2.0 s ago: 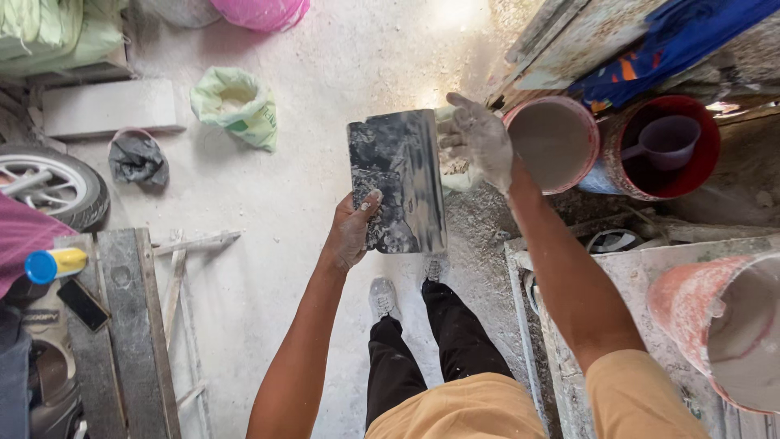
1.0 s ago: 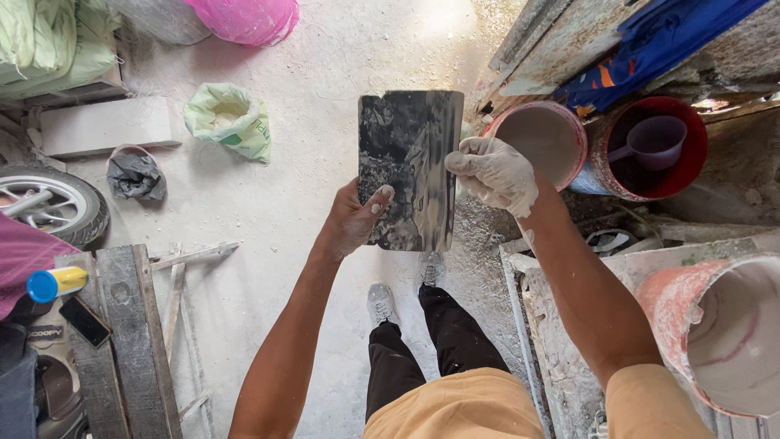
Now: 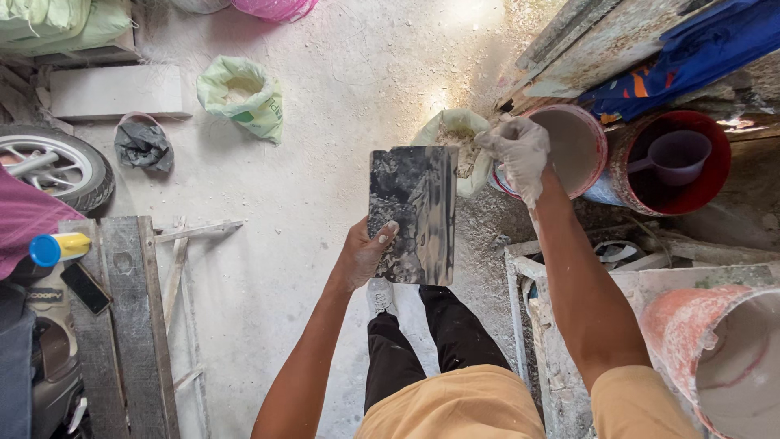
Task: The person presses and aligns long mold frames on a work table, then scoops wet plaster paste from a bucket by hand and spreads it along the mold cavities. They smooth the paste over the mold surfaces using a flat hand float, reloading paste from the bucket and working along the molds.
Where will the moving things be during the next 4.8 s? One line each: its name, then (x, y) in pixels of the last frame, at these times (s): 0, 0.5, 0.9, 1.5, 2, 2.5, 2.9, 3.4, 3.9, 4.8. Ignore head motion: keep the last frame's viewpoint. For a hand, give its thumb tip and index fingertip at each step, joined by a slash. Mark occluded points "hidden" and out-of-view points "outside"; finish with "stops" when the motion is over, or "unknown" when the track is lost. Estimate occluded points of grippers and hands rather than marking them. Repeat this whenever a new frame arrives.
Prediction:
flat black rectangular plaster scraper: (412, 215) (402, 209) (430, 171) (467, 186) (444, 250) (441, 375) outside outside (617, 427) outside
left hand: (392, 224)/(398, 224) (388, 221)/(390, 227) (426, 183)/(424, 183) (444, 204)/(443, 206) (422, 264)/(425, 260) (423, 392)/(429, 379) outside outside (591, 434)/(593, 417) outside
right hand: (487, 132)/(498, 135) (523, 165)/(524, 167) (446, 168)/(448, 161) (511, 158)/(503, 155) (556, 183)/(543, 178) (557, 384)/(558, 381) outside outside/(665, 417) outside outside

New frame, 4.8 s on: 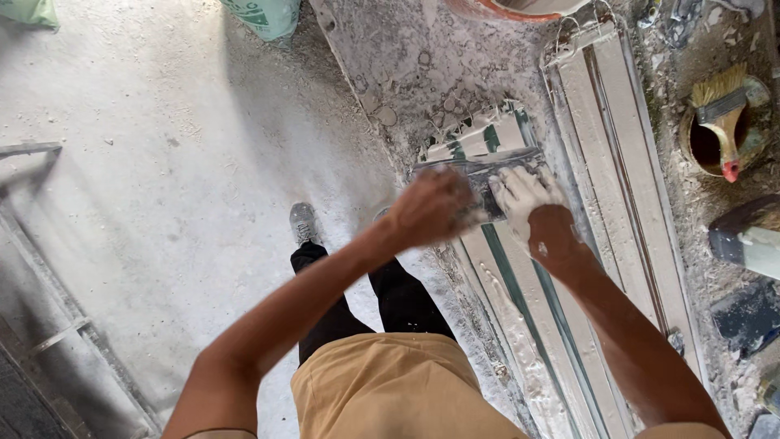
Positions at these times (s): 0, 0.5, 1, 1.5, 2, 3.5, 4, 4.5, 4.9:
flat black rectangular plaster scraper: (483, 185) (445, 174) (455, 183) (451, 184) (489, 208) (499, 199) (490, 173) (502, 163) (505, 189)
left hand: (479, 219)/(472, 201) (461, 100)/(469, 89) (465, 103)/(468, 88) (460, 105)/(466, 93) (472, 84)/(468, 88) (492, 103)/(503, 82) (513, 226)/(510, 158) (508, 208)/(489, 168) (525, 228)/(503, 180)
right hand: (509, 205)/(495, 182) (480, 180)/(462, 165) (486, 197)/(469, 178) (488, 187)/(467, 175) (527, 209)/(506, 194) (535, 221)/(510, 190) (527, 195)/(519, 175) (473, 169)/(482, 141) (467, 186)/(479, 153)

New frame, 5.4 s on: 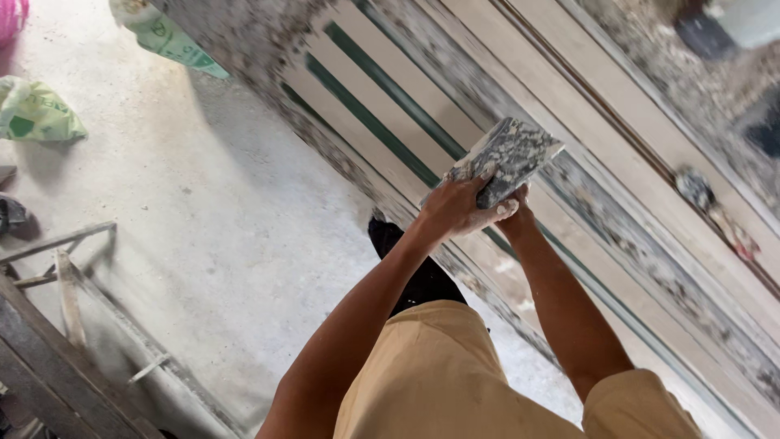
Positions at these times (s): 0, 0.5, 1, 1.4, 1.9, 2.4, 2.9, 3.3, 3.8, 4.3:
flat black rectangular plaster scraper: (497, 168) (626, 292) (749, 413) outside outside outside outside outside outside (342, 428)
left hand: (521, 207)/(494, 162) (670, 351)/(614, 291) outside/(730, 413) outside outside outside outside outside outside outside/(340, 438)
right hand: (460, 185)/(464, 154) (582, 293)/(583, 265) (701, 409)/(698, 384) outside outside outside outside outside outside (484, 308)/(461, 317)

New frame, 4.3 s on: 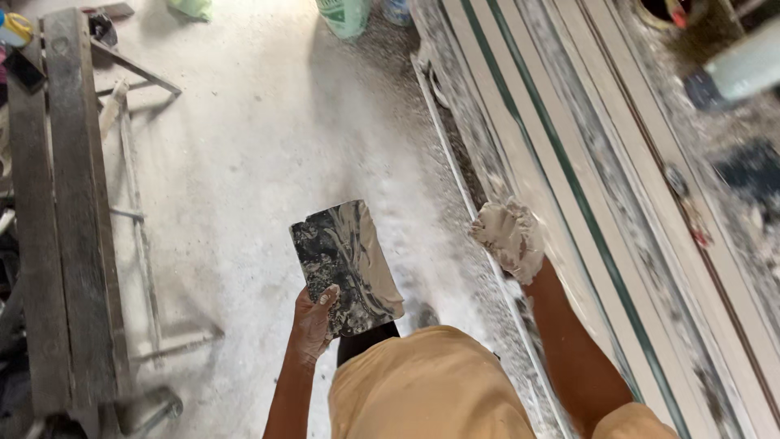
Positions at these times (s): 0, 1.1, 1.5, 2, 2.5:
flat black rectangular plaster scraper: (346, 270) (225, 24) outside outside outside
left hand: (335, 287)/(337, 281) (215, 26)/(217, 31) outside outside outside
right hand: (513, 202)/(490, 208) outside outside outside outside/(484, 7)

